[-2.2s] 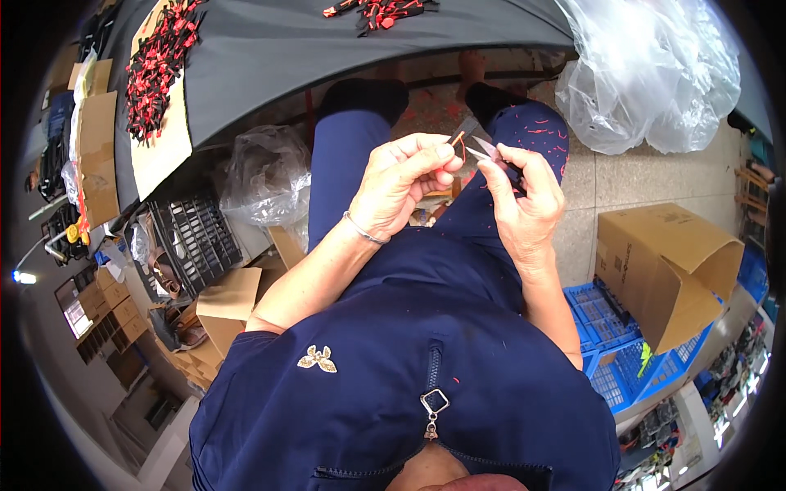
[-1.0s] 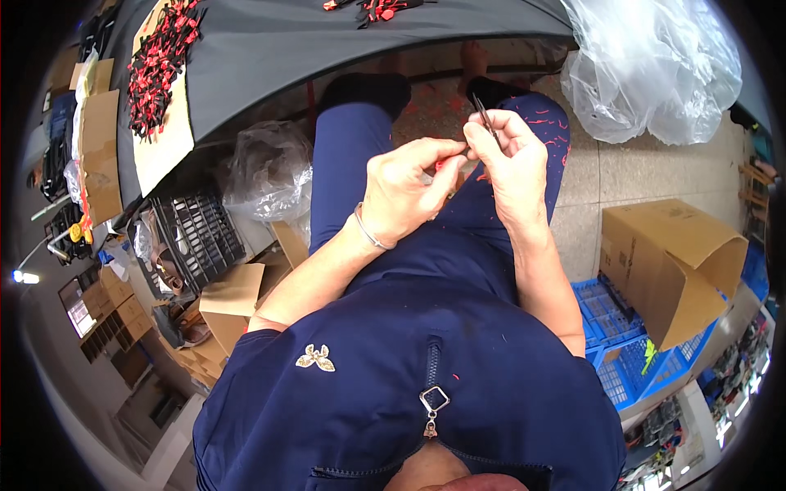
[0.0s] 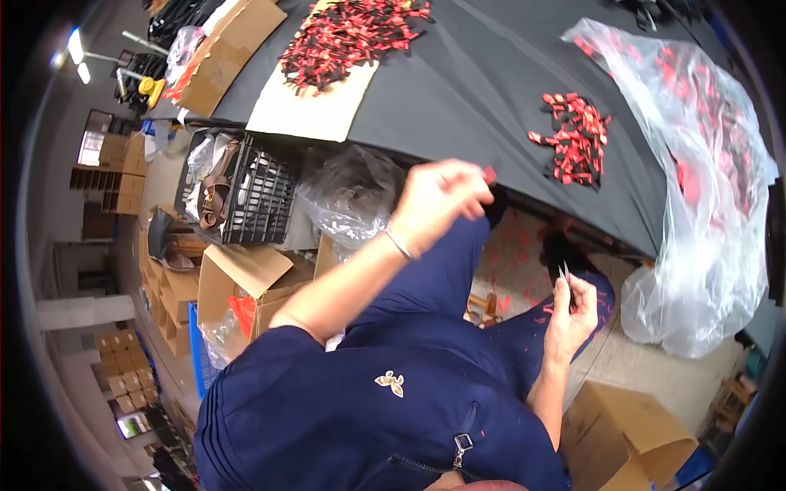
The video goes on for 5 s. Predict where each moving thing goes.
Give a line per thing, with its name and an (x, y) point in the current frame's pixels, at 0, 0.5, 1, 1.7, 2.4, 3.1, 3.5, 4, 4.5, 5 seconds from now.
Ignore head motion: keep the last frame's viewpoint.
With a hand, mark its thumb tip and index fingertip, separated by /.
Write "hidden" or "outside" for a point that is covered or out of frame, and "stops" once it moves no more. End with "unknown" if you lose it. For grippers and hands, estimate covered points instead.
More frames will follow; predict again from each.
metal thread snips: (570, 288) (562, 270) (574, 275) (588, 300) (588, 308) (587, 302) (581, 303) (568, 305) (578, 312) (575, 314)
black and red zipper pull: (542, 139) (542, 139) (534, 129) (581, 272) (581, 279) (573, 279) (551, 311) (544, 305) (555, 301) (543, 286)
left hand: (483, 182)/(484, 178) (486, 76)/(490, 66) (527, 139)/(521, 133) (564, 288)/(565, 277) (565, 297)/(566, 283) (558, 299)/(560, 284) (545, 315)/(546, 302) (542, 314)/(547, 296) (541, 301)/(539, 303) (530, 287)/(535, 287)
right hand: (560, 282)/(566, 280) (555, 272)/(562, 268) (566, 270)/(573, 265) (575, 296)/(599, 294) (575, 302)/(597, 302) (576, 297)/(584, 295) (567, 296)/(563, 298) (552, 300)/(545, 311) (563, 297)/(554, 308) (559, 307)/(571, 301)

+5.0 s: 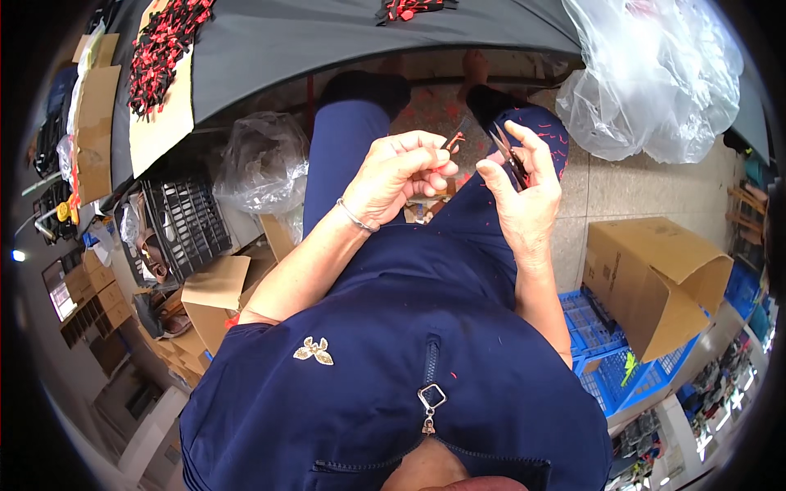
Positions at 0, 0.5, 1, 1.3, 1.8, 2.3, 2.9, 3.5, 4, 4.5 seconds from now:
metal thread snips: (511, 157) (494, 168) (495, 170) (490, 169) (506, 164) (498, 172) (517, 157) (494, 143) (494, 141) (516, 116)
black and red zipper pull: (453, 142) (465, 145) (465, 147) (465, 154) (465, 152) (456, 162) (404, 98) hidden hidden hidden
black and red zipper pull: hidden hidden hidden hidden hidden hidden hidden hidden outside (430, 27)
left hand: (438, 151)/(448, 148) (450, 156)/(460, 152) (451, 160)/(461, 155) (454, 165)/(461, 161) (452, 162)/(462, 158) (441, 166)/(458, 164) (387, 104)/(392, 107) outside outside (400, 38)/(417, 30)
right hand: (485, 157)/(499, 145) (479, 167)/(496, 152) (482, 172)/(496, 158) (482, 172)/(494, 159) (486, 170)/(500, 157) (484, 174)/(495, 166) (499, 157)/(508, 146) (479, 144)/(488, 132) (478, 144)/(487, 132) (490, 118)/(506, 102)

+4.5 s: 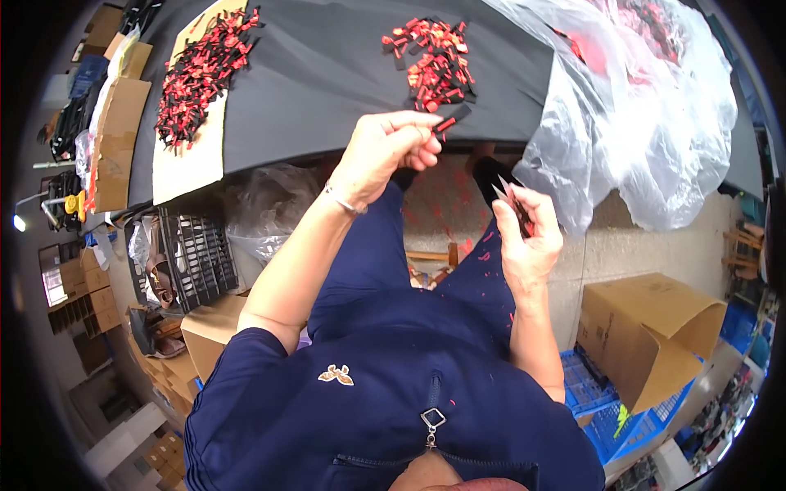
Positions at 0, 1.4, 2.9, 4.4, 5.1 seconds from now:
metal thread snips: (517, 206) (516, 221) (510, 223) (500, 197) (506, 198)
black and red zipper pull: (451, 120) (476, 230) (479, 232) hidden hidden
black and red zipper pull: hidden hidden hidden (393, 42) (450, 116)
left hand: (424, 130)/(439, 120) (462, 242)/(478, 219) (466, 237)/(471, 234) (385, 57)/(381, 46) (425, 132)/(429, 128)
right hand: (495, 207)/(510, 193) (492, 224)/(497, 217) (492, 225)/(498, 220) (484, 193)/(482, 194) (476, 205)/(511, 170)

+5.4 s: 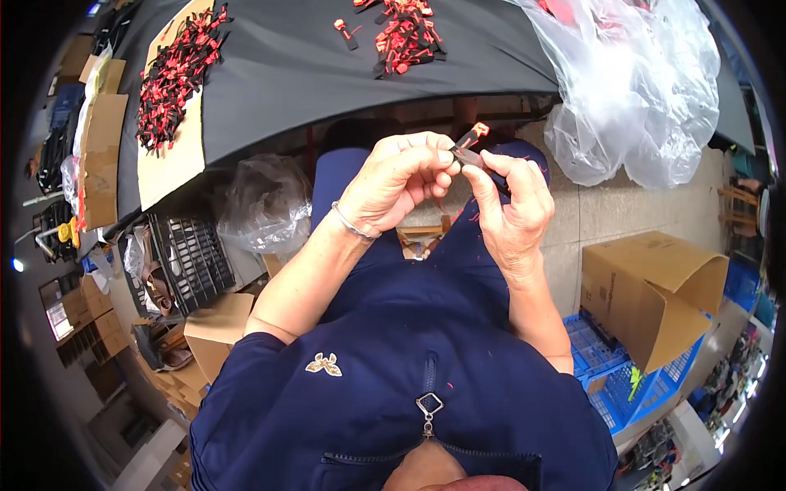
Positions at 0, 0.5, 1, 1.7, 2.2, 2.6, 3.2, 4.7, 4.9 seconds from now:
metal thread snips: (484, 167) (501, 162) (493, 159) (493, 198) (487, 191) (482, 188) (477, 179) (484, 169) hidden
black and red zipper pull: (469, 137) (475, 162) (464, 177) (471, 167) (470, 169) (471, 170) (447, 179) (415, 148) (218, 67)
left hand: (444, 155)/(449, 158) (456, 178)/(457, 176) (454, 189)/(455, 183) (450, 184)/(456, 177) (447, 183)/(455, 176) (447, 182)/(454, 177) (437, 187)/(444, 182) (387, 159)/(395, 156) (212, 100)/(221, 88)
right hand: (470, 169)/(490, 158) (482, 170)/(497, 156) (473, 161)/(483, 146) (477, 194)/(492, 191) (475, 191)/(492, 188) (472, 189)/(487, 182) (456, 170)/(461, 169) (469, 176)/(479, 165) (509, 177)/(513, 163)

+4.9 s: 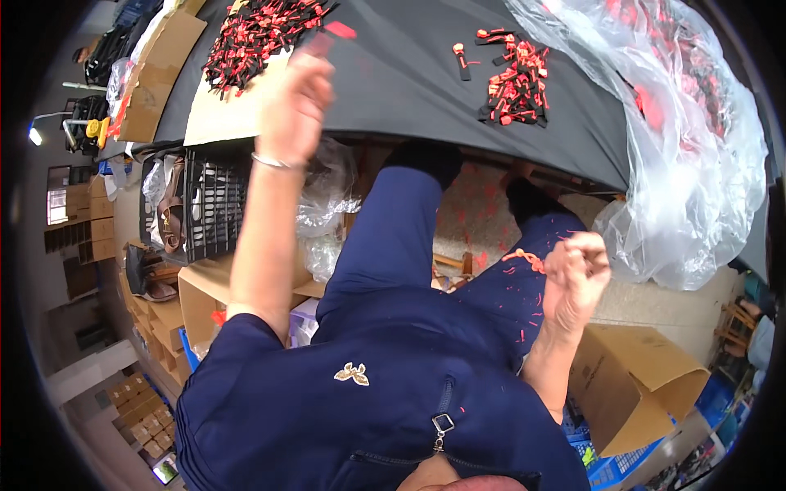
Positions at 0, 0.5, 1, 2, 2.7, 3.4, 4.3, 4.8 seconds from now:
metal thread snips: hidden hidden hidden (535, 259) (557, 232) (539, 254) (558, 222) (550, 204)
black and red zipper pull: (462, 60) (462, 60) (474, 88) (514, 243) (523, 234) (532, 233) hidden hidden
left hand: (311, 67)/(323, 58) (452, 61)/(472, 52) (459, 98)/(461, 92) (498, 239)/(505, 238) (507, 236)/(506, 234) (515, 229)/(512, 237) (438, 67)/(433, 43) (467, 87)/(469, 85)
right hand: (566, 256)/(572, 244) (669, 484)/(654, 480) outside (523, 257)/(537, 254) (542, 238)/(558, 222) (526, 253)/(546, 249) (547, 224)/(555, 218) (538, 203)/(547, 197)

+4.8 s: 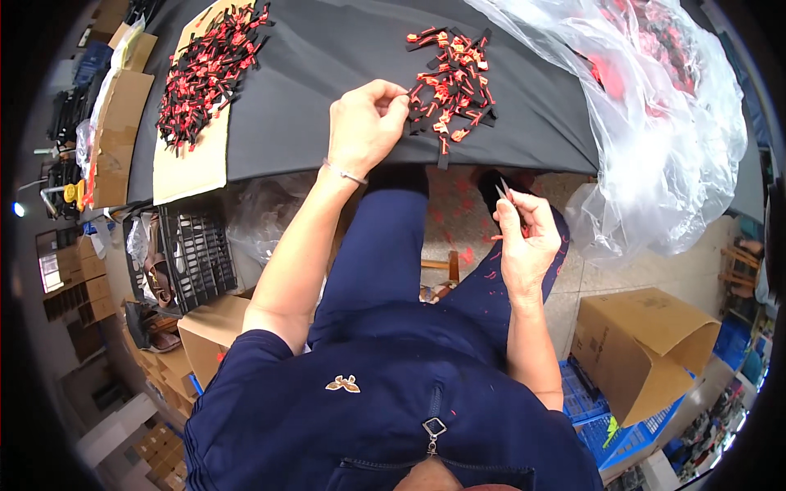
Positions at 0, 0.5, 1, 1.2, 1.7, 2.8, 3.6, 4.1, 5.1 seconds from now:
metal thread snips: (512, 203) (456, 159) (503, 151) (502, 219) (512, 242) (528, 219) (520, 221) (517, 253) (494, 252)
black and red zipper pull: (414, 91) (370, 86) (437, 161) (468, 181) (493, 212) (499, 224) (498, 216) (491, 229) (472, 244)
black and red zipper pull: (443, 149) (443, 149) (482, 120) stops
left hand: (404, 98)/(406, 95) (354, 107)/(363, 105) (414, 183)/(424, 177) (444, 203)/(453, 199) (470, 231)/(475, 224) (475, 238)/(478, 234) (473, 237)/(471, 219) (472, 242)/(474, 234) (465, 248)/(472, 243)
right hand: (499, 204)/(508, 196) (447, 163)/(459, 145) (474, 153)/(493, 132) (483, 223)/(505, 205) (498, 245)/(517, 234) (507, 231)/(521, 218) (496, 219)/(510, 199) (501, 253)/(521, 239) (486, 248)/(487, 233)

